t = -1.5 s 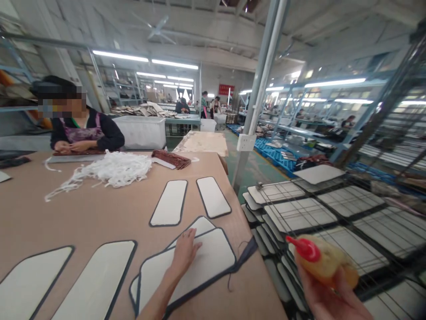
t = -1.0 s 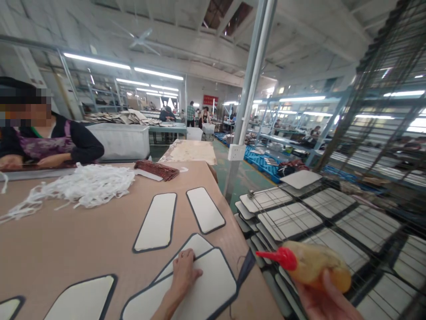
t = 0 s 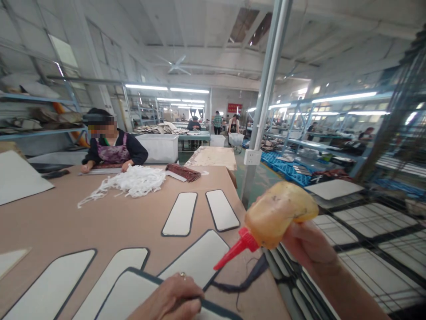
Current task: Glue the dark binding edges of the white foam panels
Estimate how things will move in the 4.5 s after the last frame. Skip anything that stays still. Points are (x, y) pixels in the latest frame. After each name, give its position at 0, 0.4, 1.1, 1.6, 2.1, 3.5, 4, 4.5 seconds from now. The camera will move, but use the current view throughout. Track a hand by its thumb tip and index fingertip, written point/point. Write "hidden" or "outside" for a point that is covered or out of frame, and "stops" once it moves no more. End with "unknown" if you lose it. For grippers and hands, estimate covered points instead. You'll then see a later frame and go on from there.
yellow glue squeeze bottle with red nozzle: (276, 216) (277, 218) (280, 229) (289, 234) (288, 230) hidden (287, 255) (281, 248)
large white foam panel with dark binding: (150, 308) (150, 282) (145, 290) (140, 276) (149, 277) (148, 284) (148, 274) (159, 260)
left hand: (200, 300)/(200, 304) (190, 259)/(185, 265) (192, 263)/(187, 269) (181, 244)/(170, 251) (174, 233)/(163, 242) (172, 225)/(165, 233) (168, 221)/(164, 229) (167, 218)/(164, 225)
right hand: (284, 218)/(278, 199) (281, 222)/(274, 200) (291, 225)/(274, 201) (288, 238)/(289, 217) (285, 246)/(296, 227) unknown

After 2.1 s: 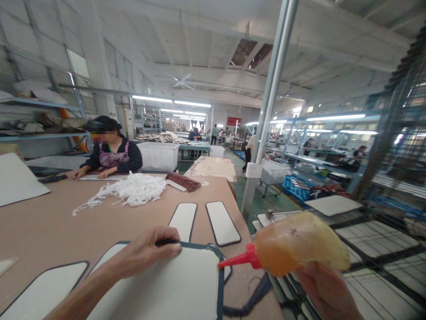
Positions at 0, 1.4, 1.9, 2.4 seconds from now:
yellow glue squeeze bottle with red nozzle: (298, 246) hidden (296, 274) (292, 265)
large white foam panel with dark binding: (156, 293) (153, 302) (153, 291) (163, 275)
left hand: (183, 246)/(171, 256) (180, 237)/(171, 245) (176, 232)/(169, 242) (174, 230)/(169, 238)

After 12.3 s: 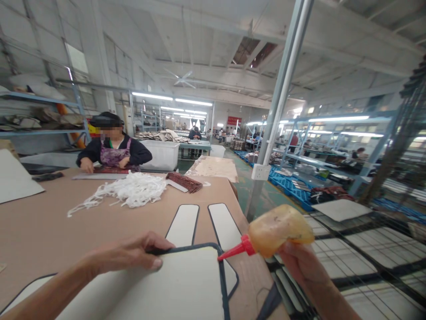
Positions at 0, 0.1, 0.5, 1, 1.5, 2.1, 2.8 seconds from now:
yellow glue squeeze bottle with red nozzle: (278, 231) (277, 232) (275, 234) (282, 250) (284, 258) (287, 265) (283, 256)
large white foam panel with dark binding: hidden (155, 296) (148, 300) (141, 303) (134, 309) (133, 306) (151, 282)
right hand: (281, 239)/(281, 225) (282, 242)/(280, 227) (282, 245)/(279, 227) (284, 255)/(279, 221) (294, 251)/(283, 225) (297, 259)/(284, 232) (282, 266)/(290, 242)

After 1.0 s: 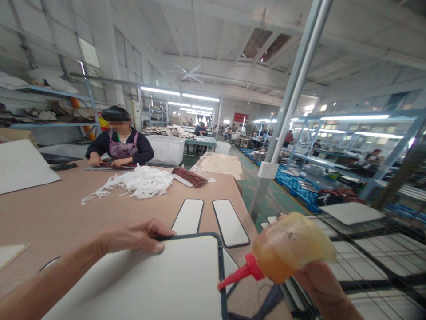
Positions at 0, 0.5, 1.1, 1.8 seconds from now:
yellow glue squeeze bottle with red nozzle: (290, 247) (292, 255) (295, 263) (291, 253)
large white foam panel with dark binding: (152, 286) (146, 291) (145, 288) (160, 268)
left hand: (165, 253)/(182, 254) (165, 250)/(183, 251) (164, 244)/(183, 242) (165, 237)/(177, 228)
right hand: (292, 252)/(288, 219) (303, 249)/(292, 223) (306, 257)/(293, 230) (290, 263)/(299, 241)

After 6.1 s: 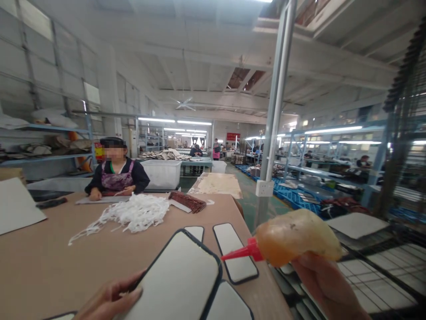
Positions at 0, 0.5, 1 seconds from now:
yellow glue squeeze bottle with red nozzle: (295, 238) (288, 248) (288, 248)
right hand: (293, 249)/(292, 225) (289, 259)/(288, 222) (287, 261)/(289, 234)

